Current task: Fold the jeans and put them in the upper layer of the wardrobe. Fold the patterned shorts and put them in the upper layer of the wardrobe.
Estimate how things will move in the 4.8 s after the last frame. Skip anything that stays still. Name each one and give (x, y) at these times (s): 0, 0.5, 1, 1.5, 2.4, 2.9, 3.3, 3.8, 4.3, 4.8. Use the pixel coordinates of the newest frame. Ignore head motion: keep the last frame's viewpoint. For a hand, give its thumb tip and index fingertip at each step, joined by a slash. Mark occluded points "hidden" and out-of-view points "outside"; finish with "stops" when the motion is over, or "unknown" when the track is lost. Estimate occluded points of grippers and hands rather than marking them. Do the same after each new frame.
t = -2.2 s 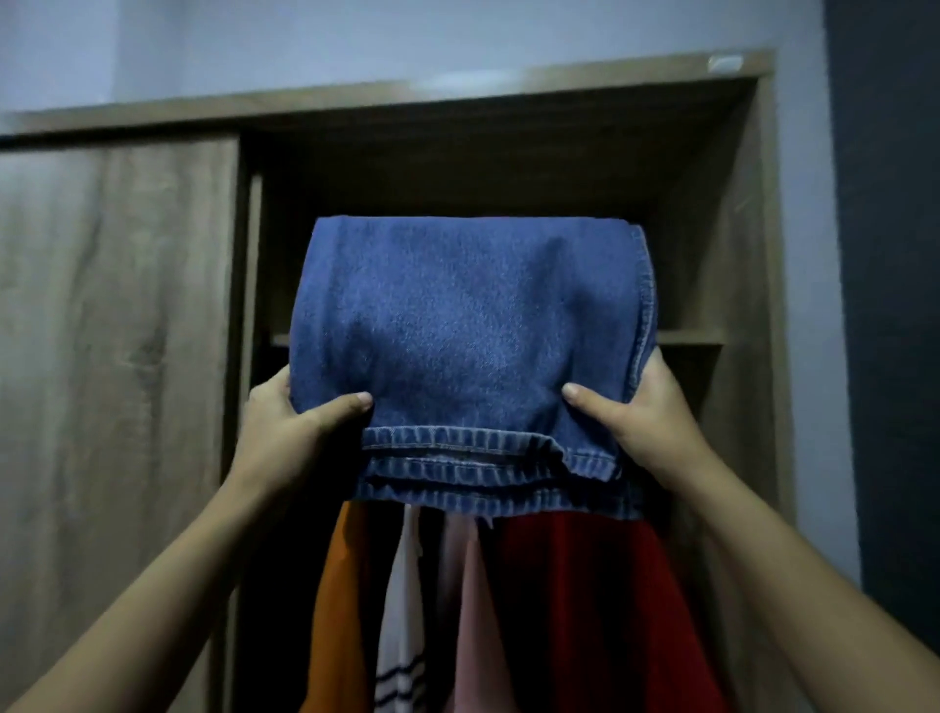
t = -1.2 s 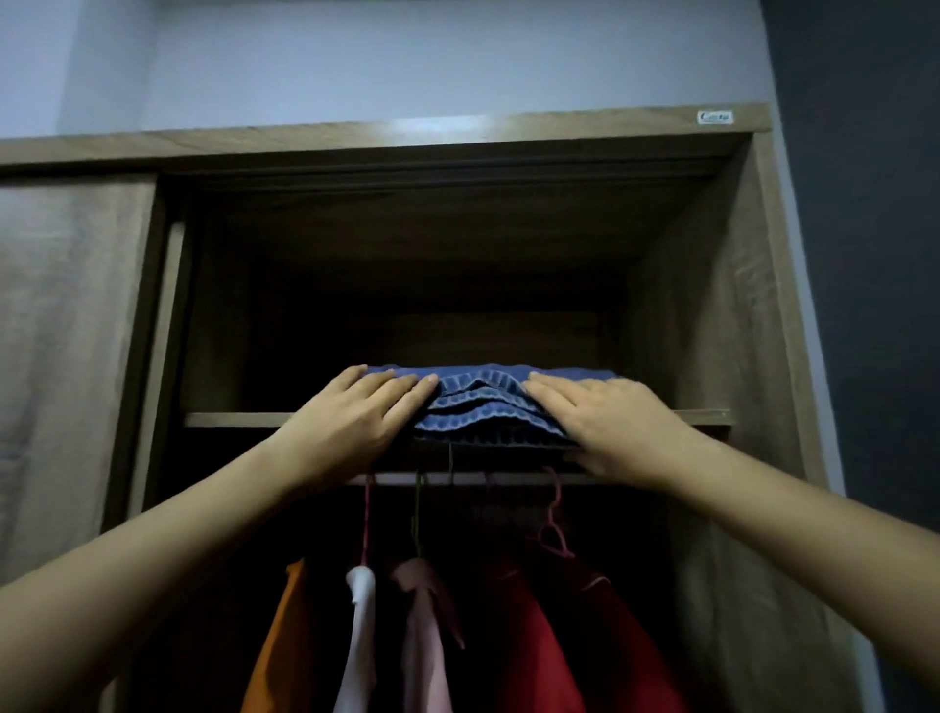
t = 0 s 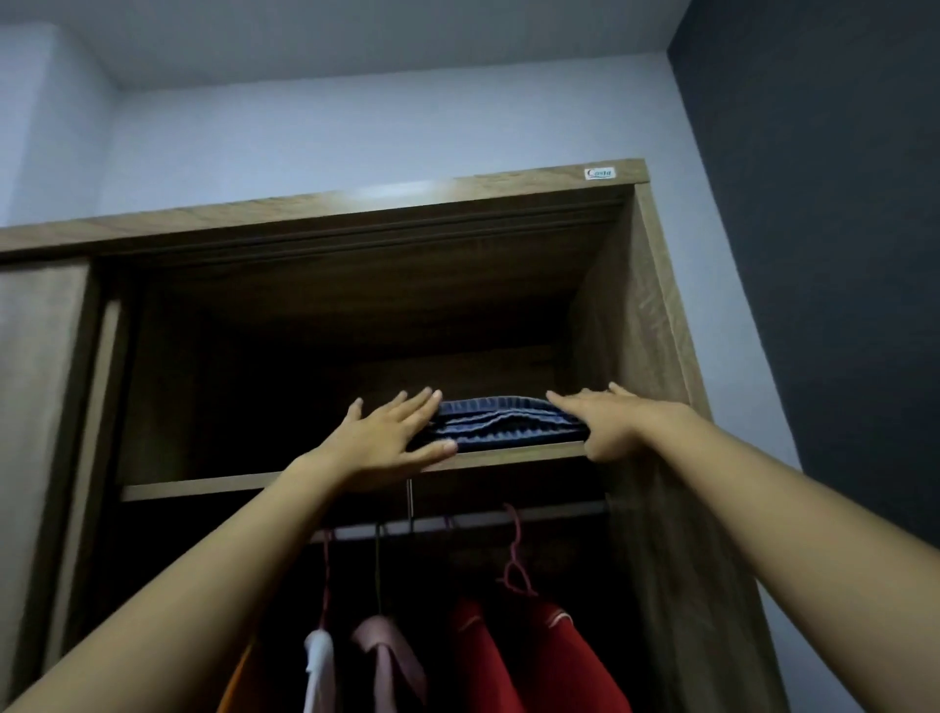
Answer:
folded blue jeans: (502, 420) (518, 442) hidden hidden hidden hidden hidden hidden hidden hidden
left hand: (452, 440)/(434, 386) (152, 709)/(149, 595) unknown
right hand: (587, 445)/(543, 382) (281, 684)/(243, 569) unknown

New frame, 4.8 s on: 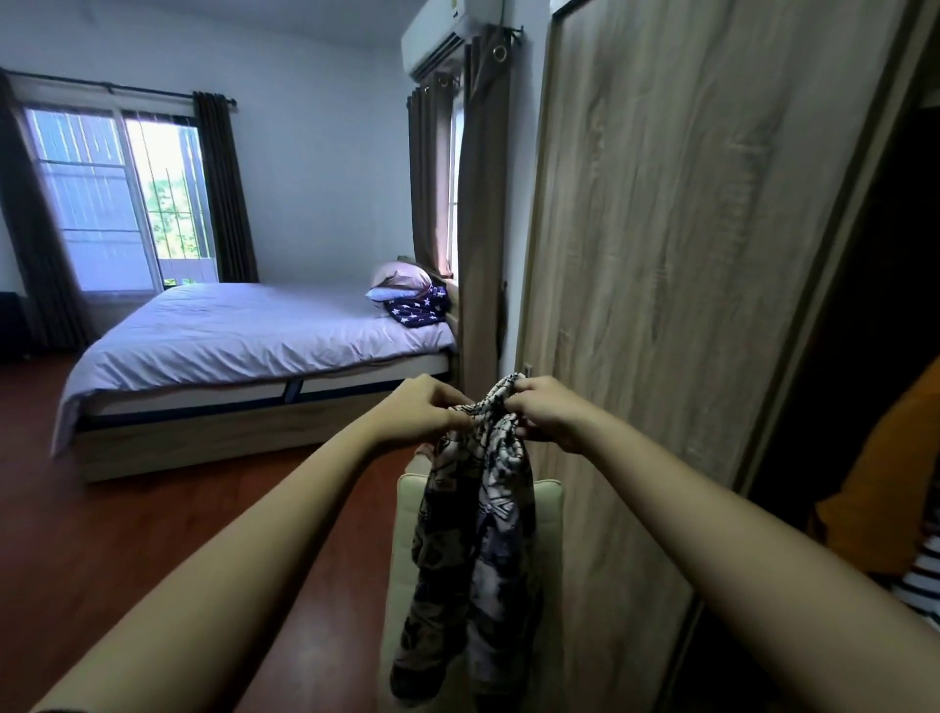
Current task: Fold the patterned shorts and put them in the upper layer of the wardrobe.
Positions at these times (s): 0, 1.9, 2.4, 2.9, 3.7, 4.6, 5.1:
black and white patterned shorts: (470, 544) (460, 548) (441, 623) (425, 689) outside outside outside
left hand: (477, 422)/(481, 421) (504, 392)/(462, 391) unknown
right hand: (509, 407)/(497, 405) (506, 479)/(510, 439) unknown

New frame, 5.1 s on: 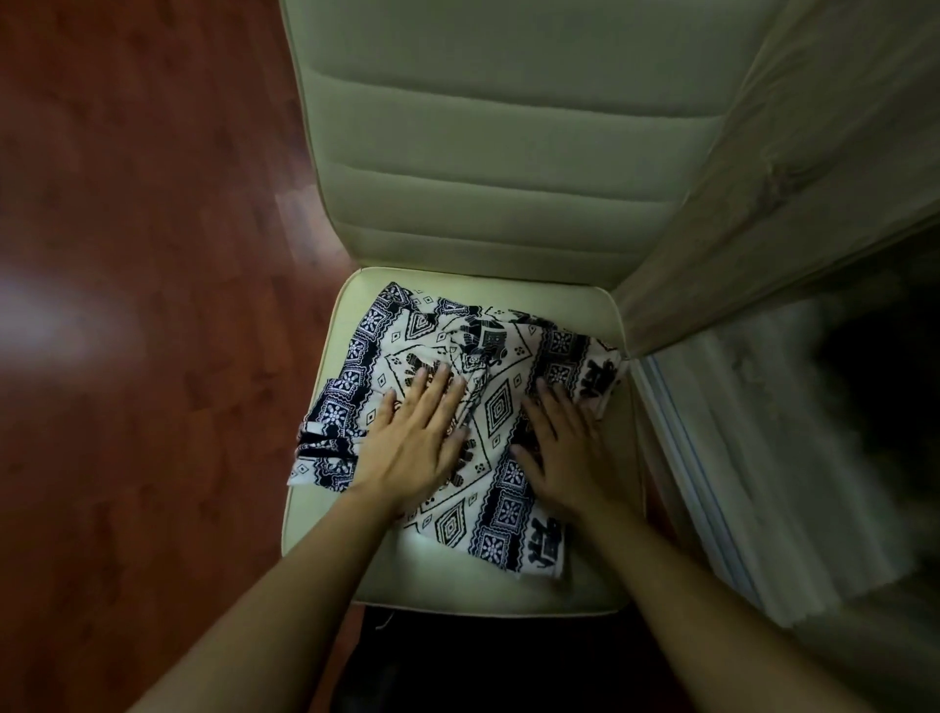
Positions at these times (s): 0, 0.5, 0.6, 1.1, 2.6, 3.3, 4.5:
black and white patterned shorts: (463, 426) (467, 419) (468, 421) (467, 421) (456, 469) (463, 462) (452, 458)
left hand: (466, 425)/(459, 370) (479, 412)/(464, 359) (471, 399)/(458, 350) (394, 392)/(352, 375) (321, 426)/(314, 453) (335, 362)/(324, 378) (405, 456)/(390, 404)
right hand: (510, 437)/(520, 392) (529, 466)/(582, 401) (516, 454)/(549, 401) (499, 459)/(523, 408) (588, 445)/(584, 463) (610, 408)/(602, 422) (503, 447)/(567, 407)

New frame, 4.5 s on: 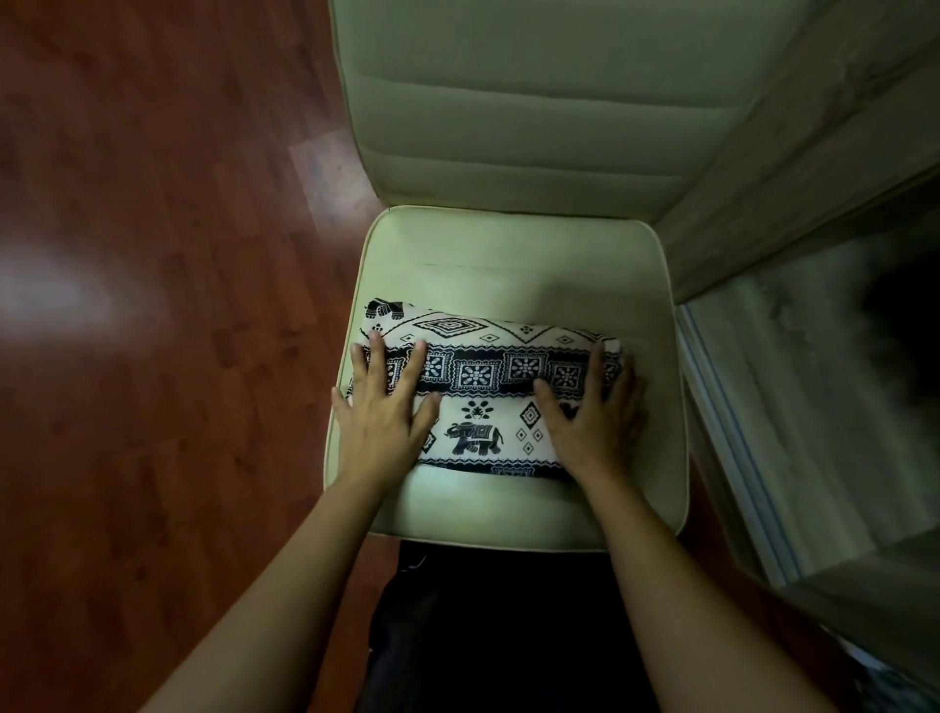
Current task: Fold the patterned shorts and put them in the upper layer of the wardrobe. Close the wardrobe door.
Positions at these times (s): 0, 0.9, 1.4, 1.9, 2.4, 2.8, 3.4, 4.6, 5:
black and white patterned shorts: (485, 394) (488, 387) (621, 44) hidden hidden hidden hidden hidden hidden
left hand: (437, 391)/(419, 340) (429, 394)/(394, 341) (416, 49)/outside unknown
right hand: (537, 382)/(604, 342) (534, 391)/(610, 349) (785, 17)/outside unknown

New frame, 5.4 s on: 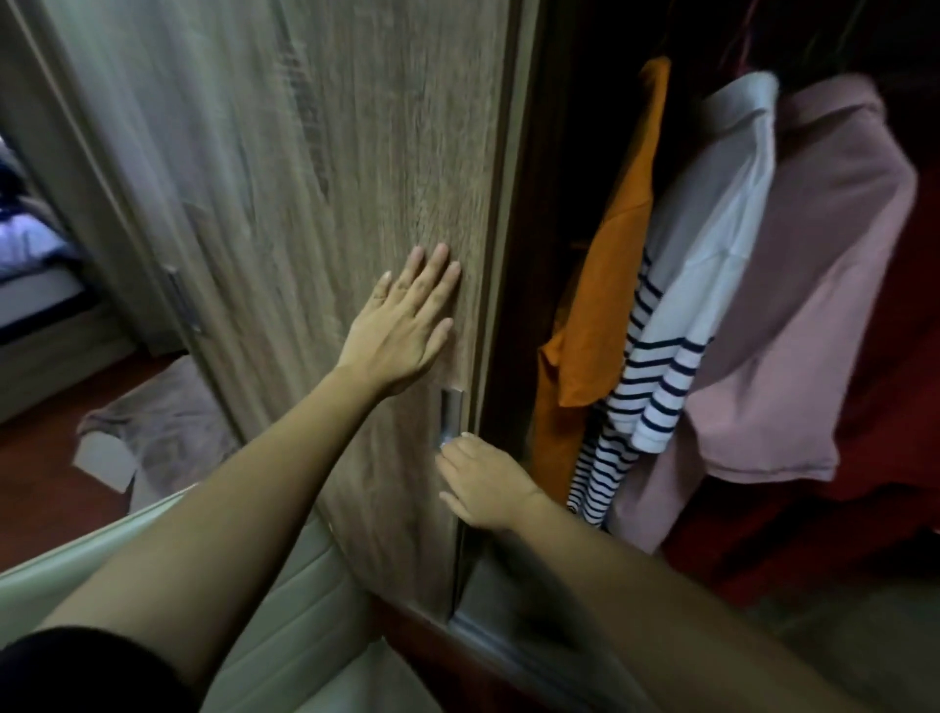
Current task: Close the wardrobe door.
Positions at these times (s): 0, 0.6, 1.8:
wooden sliding wardrobe door: (323, 250) (346, 258) outside
left hand: (448, 315)/(445, 260) (462, 329)/(473, 270) outside
right hand: (441, 487)/(442, 454) (472, 463)/(447, 433) (882, 666)/(865, 624)

